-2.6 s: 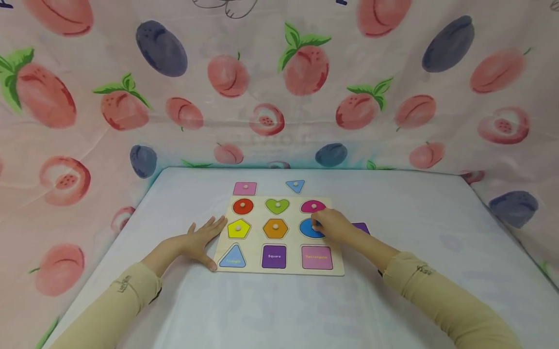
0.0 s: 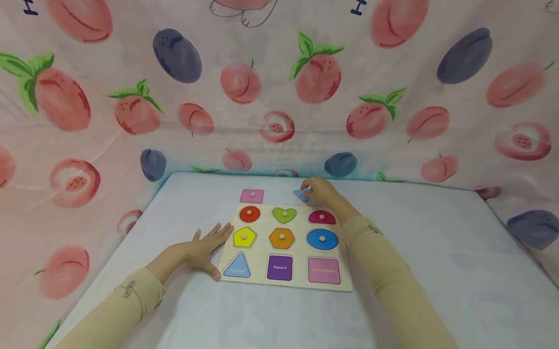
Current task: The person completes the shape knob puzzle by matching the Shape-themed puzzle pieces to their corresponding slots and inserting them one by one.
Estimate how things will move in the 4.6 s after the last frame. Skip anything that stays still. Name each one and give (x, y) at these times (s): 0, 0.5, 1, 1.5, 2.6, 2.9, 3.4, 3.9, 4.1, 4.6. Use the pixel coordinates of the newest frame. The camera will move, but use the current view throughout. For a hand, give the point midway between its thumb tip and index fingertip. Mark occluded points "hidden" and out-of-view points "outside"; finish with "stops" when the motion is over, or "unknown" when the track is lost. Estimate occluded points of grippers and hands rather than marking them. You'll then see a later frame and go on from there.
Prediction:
light blue triangle puzzle piece: (303, 195) (303, 195) (303, 195) (305, 194) (304, 199) (303, 205) (301, 213) (287, 227) (281, 233) (263, 244)
right hand: (304, 193) (302, 191) (304, 193) (308, 192) (306, 198) (306, 204) (302, 213) (290, 226) (283, 233) (267, 245)

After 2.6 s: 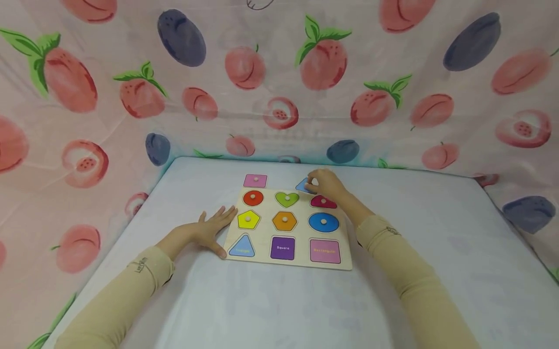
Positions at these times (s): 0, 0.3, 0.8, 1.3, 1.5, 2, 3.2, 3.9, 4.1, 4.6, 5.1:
light blue triangle puzzle piece: (307, 186) (306, 192) (303, 200) (289, 213) (283, 218) (266, 229) (240, 247) stops
right hand: (308, 186) (308, 192) (304, 200) (292, 213) (285, 219) (270, 230) (242, 245) (246, 250) (247, 250) (260, 252) (272, 250)

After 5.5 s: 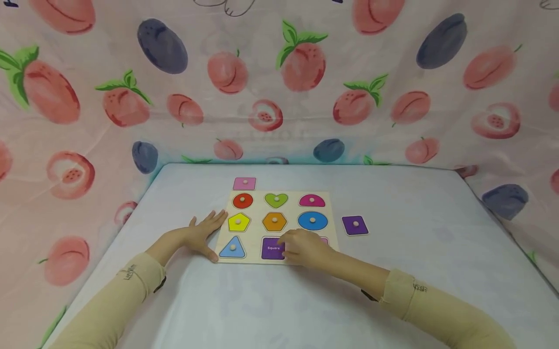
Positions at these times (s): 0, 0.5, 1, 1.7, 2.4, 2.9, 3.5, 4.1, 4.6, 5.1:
purple square puzzle piece: (355, 225) (355, 225) (355, 225) (355, 225) (355, 225) (355, 225) (356, 221) (352, 219) (344, 222) (334, 224)
right hand: (282, 250) (311, 240) (336, 233) (354, 223) (356, 224) (356, 224) (357, 220) (352, 218) (345, 221) (335, 223)

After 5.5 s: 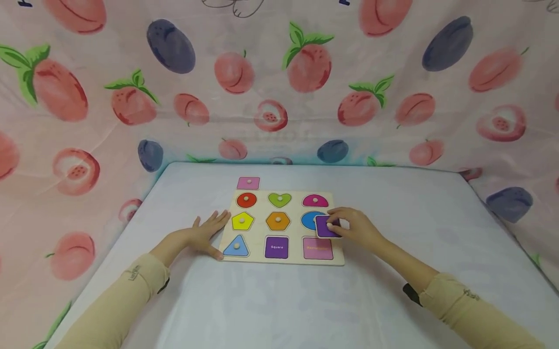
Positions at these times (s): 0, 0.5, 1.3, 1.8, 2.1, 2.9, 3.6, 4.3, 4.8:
purple square puzzle piece: (328, 227) (316, 230) (295, 233) (283, 239) (280, 242) (275, 247) stops
right hand: (330, 226) (315, 230) (295, 233) (284, 239) (280, 242) (275, 246) (276, 247) (276, 246) (271, 241)

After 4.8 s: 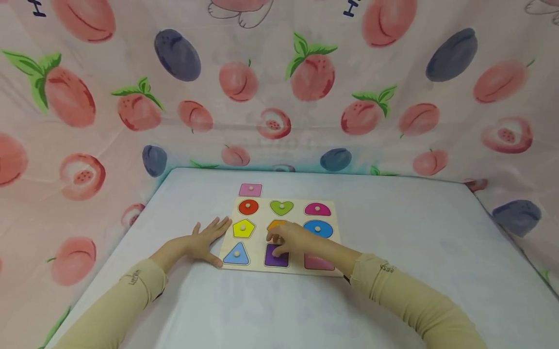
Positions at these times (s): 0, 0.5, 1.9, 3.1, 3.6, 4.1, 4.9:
pink rectangle puzzle piece: (250, 190) (250, 190) (250, 190) (250, 190) (249, 190) (252, 189) (263, 185)
right hand: (271, 248) (264, 232) (251, 187) (254, 189) (253, 189) (256, 187) (265, 183)

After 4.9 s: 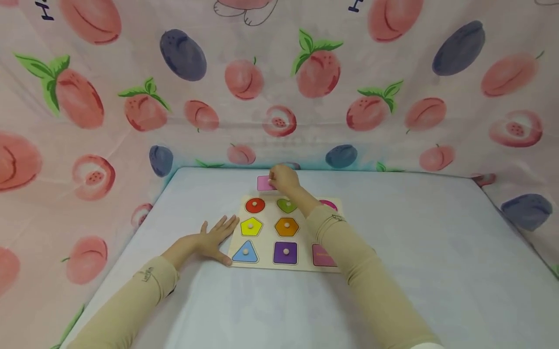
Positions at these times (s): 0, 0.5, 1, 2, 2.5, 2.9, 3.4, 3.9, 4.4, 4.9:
pink rectangle puzzle piece: (269, 183) (272, 193) (281, 200) (308, 222) (319, 234) (325, 242) (327, 250) stops
right hand: (271, 181) (274, 191) (283, 199) (311, 221) (320, 233) (326, 242) (328, 250) (327, 252) (327, 254) (329, 257)

